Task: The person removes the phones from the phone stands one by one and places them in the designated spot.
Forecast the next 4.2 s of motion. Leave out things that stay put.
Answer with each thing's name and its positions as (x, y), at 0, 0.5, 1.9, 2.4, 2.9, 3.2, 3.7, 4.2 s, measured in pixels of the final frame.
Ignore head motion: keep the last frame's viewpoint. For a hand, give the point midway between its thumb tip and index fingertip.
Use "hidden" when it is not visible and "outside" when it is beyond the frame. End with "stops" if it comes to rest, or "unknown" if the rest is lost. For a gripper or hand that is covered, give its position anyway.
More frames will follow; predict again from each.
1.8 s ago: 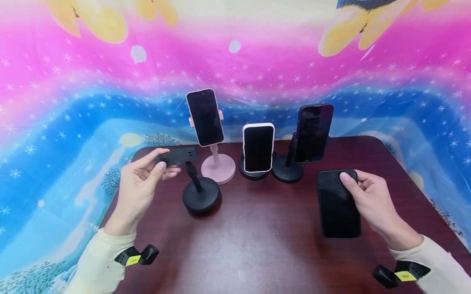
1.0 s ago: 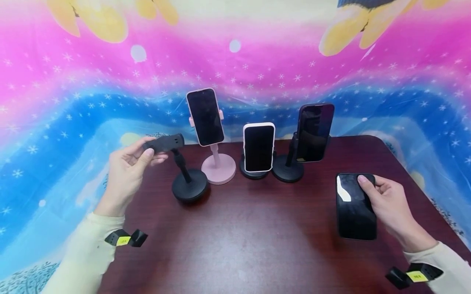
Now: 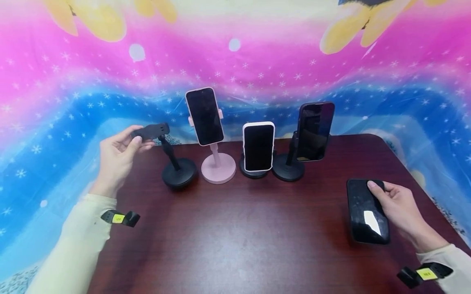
black smartphone: (368, 211) (372, 214) hidden (390, 235) (398, 240) (402, 241) stops

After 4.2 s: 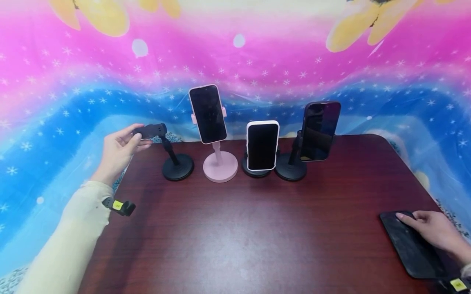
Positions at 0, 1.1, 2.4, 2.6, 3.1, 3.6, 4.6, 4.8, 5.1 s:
left hand: (146, 129) (144, 128) (146, 143) (149, 147) (157, 153) (171, 160) (191, 166) (194, 164) (196, 162)
right hand: (412, 221) (409, 221) (414, 205) (407, 203) (377, 198) (343, 196) (269, 194) (258, 193) (245, 188)

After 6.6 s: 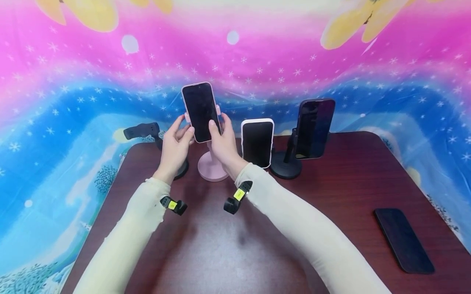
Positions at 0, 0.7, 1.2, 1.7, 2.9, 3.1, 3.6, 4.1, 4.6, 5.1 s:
pink phone stand: (210, 149) (212, 149) (211, 150) (206, 152) (216, 177) (220, 181) (236, 192) (249, 199) (257, 201) (256, 200)
smartphone in pink case: (202, 112) (200, 113) (199, 114) (195, 114) (204, 131) (212, 135) (232, 146) (249, 156) (259, 159) (259, 160)
left hand: (191, 120) (190, 111) (188, 112) (181, 111) (188, 131) (196, 136) (216, 148) (233, 158) (244, 161) (244, 160)
right hand: (219, 116) (219, 106) (217, 106) (211, 107) (226, 127) (234, 131) (255, 142) (272, 154) (281, 157) (281, 158)

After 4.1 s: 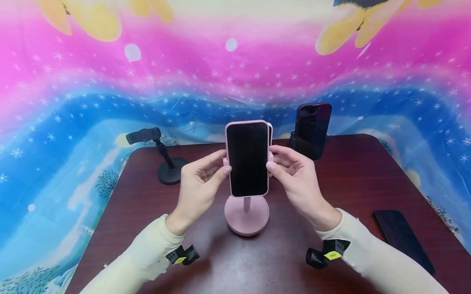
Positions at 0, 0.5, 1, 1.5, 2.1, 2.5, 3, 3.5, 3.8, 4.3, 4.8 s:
smartphone in pink case: (247, 158) (257, 161) (257, 162) (251, 160) stops
left hand: (231, 160) (242, 163) (242, 162) (236, 160) (236, 159) (236, 157) stops
right hand: (269, 156) (279, 159) (278, 160) (272, 158) (270, 158) (270, 157) (270, 151) (264, 135) (254, 137) (249, 141) (249, 139)

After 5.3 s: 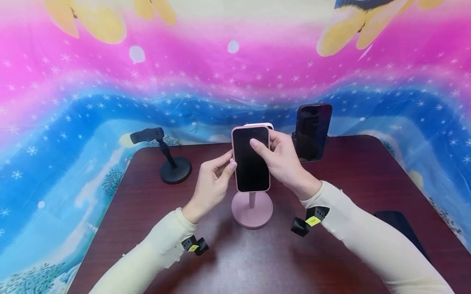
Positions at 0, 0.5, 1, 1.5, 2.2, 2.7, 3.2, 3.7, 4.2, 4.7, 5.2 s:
smartphone in pink case: (251, 159) (252, 157) (251, 150) (251, 146) (250, 145) (249, 144) (249, 144) (250, 143) stops
right hand: (251, 138) (252, 136) (252, 128) (251, 124) (251, 122) (251, 122) (251, 121) stops

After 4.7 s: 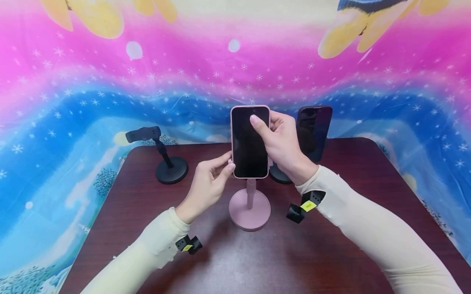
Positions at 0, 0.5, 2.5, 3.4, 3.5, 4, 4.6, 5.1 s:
pink phone stand: (250, 194) (250, 193) (251, 192) (251, 203) stops
smartphone in pink case: (250, 142) (250, 140) hidden (290, 103) (290, 106) (291, 114) (294, 122) (299, 132)
left hand: (237, 158) (237, 158) (237, 162) (240, 173) (240, 173) (242, 172) stops

